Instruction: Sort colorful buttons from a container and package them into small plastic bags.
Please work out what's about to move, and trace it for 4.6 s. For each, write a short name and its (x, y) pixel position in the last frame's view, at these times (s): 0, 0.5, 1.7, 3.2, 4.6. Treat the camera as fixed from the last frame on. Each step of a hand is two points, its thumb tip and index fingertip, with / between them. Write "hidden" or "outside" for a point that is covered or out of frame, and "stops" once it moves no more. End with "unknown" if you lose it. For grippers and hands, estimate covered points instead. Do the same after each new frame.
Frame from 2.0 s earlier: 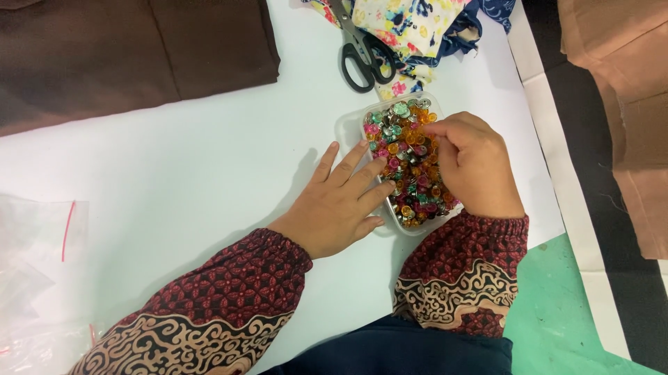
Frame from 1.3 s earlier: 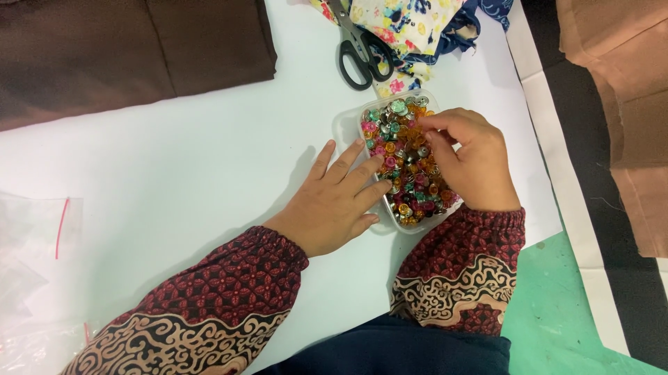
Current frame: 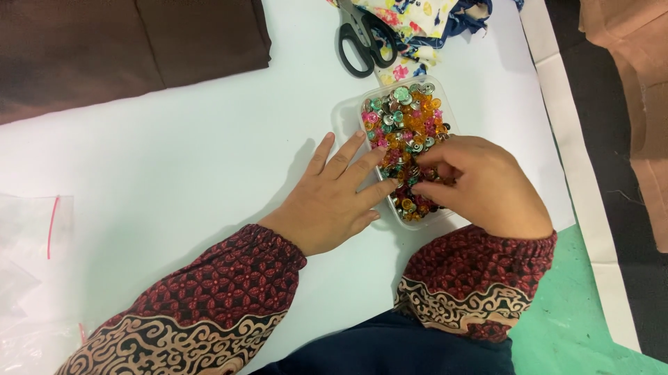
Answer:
left hand: (376, 214)/(392, 183) (376, 217)/(393, 186) (378, 222)/(394, 191) (382, 225)/(399, 185) (215, 246)/(228, 218)
right hand: (417, 186)/(419, 162) (437, 158)/(432, 154) (447, 152)/(433, 140) (429, 157)/(421, 143) (225, 277)/(229, 267)

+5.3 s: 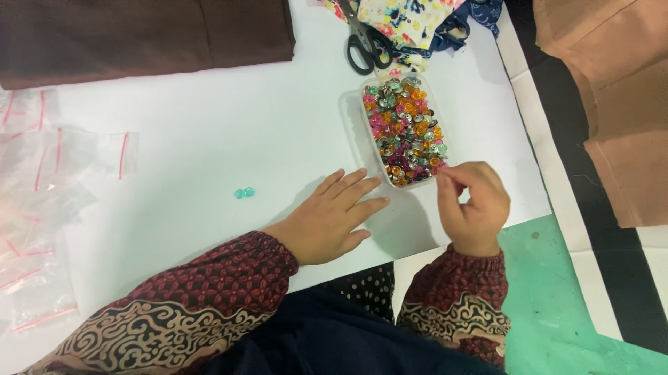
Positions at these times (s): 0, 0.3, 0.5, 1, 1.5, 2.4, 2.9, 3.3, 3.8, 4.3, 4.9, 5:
left hand: (364, 229)/(384, 198) (389, 201)/(400, 169) (386, 204)/(399, 170) (380, 205)/(399, 171) (376, 214)/(396, 177) (227, 189)/(233, 174) (249, 195)/(252, 176) (387, 186)/(393, 152) (388, 148)/(383, 135) stops
right hand: (439, 171)/(437, 169) (450, 128)/(444, 121) (433, 120)/(426, 114) (423, 131)/(419, 119) (419, 119)/(414, 110) (295, 134)/(287, 123) (417, 113)/(409, 98) (439, 108)/(429, 102) (413, 135)/(416, 124) (444, 122)/(428, 117) (398, 143)/(396, 133) (396, 145)/(394, 134)

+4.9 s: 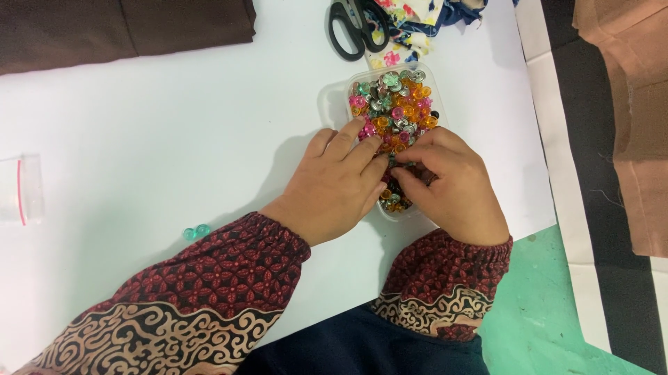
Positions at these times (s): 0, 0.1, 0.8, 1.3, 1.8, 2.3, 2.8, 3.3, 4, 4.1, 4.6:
pair of teal buttons: (392, 160) (393, 161) (394, 147) (199, 209) stops
left hand: (386, 182)/(382, 159) (386, 182)/(381, 160) (336, 205)/(343, 183) (140, 228)/(156, 211) (175, 249)/(171, 218) (346, 284)/(353, 251) (406, 242)/(414, 203) (396, 237)/(417, 201) (378, 232)/(386, 200) (378, 230)/(386, 200) (375, 229)/(381, 202)
right hand: (400, 168)/(398, 156) (397, 169)/(396, 155) (378, 154)/(381, 149) (180, 224)/(175, 219) (196, 231)/(176, 223) (411, 245)/(408, 233) (462, 185)/(455, 173) (440, 146)/(437, 137) (397, 155)/(389, 152) (396, 156)/(386, 152) (391, 165)/(377, 143)

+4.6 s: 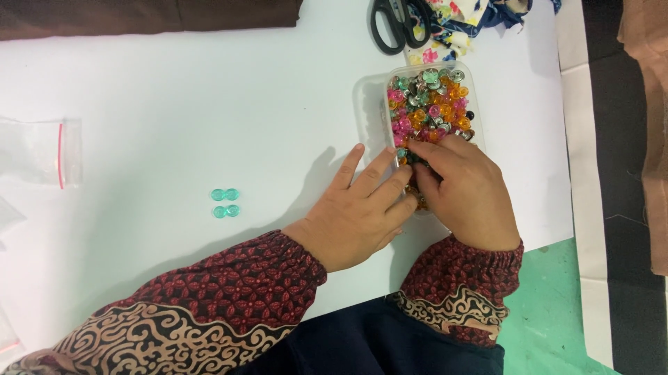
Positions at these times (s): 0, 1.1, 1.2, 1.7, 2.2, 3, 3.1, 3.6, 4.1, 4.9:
pair of teal buttons: (411, 157) (264, 169) (231, 160) (218, 176) stops
teal button: hidden hidden hidden hidden hidden (405, 152) (404, 152) (393, 167) hidden hidden
left hand: (399, 225)/(410, 199) (220, 211)/(218, 170) (179, 198)/(176, 160) (181, 200)/(183, 168) (213, 219)/(203, 179) (389, 235)/(401, 190) (387, 236)/(399, 191) (367, 199)/(383, 170) (397, 184)/(392, 182) (414, 211)/(407, 204)
right hand: (423, 163)/(410, 140) (252, 182)/(240, 169) (219, 177)/(202, 163) (207, 189)/(194, 173) (224, 201)/(210, 188) (411, 161)/(399, 135) (409, 158)/(397, 142) (397, 176)/(392, 159) (438, 147)/(432, 130) (424, 116)/(416, 104)

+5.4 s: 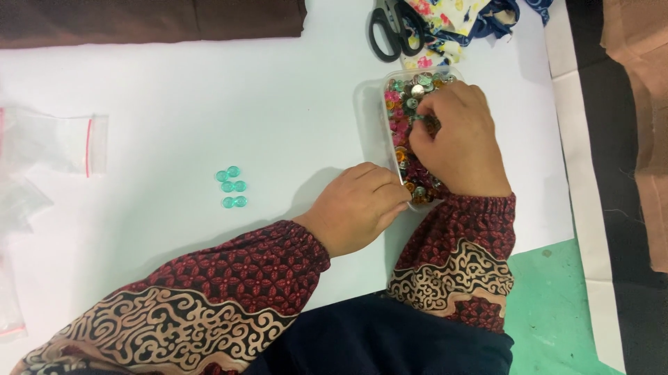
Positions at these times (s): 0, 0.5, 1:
teal button: (419, 118) (267, 180) (233, 179)
left hand: (409, 205)/(404, 199) (244, 217)/(238, 211) (202, 200)/(196, 192)
right hand: (421, 120)/(423, 115) (271, 175)/(266, 173) (233, 180)/(232, 172)

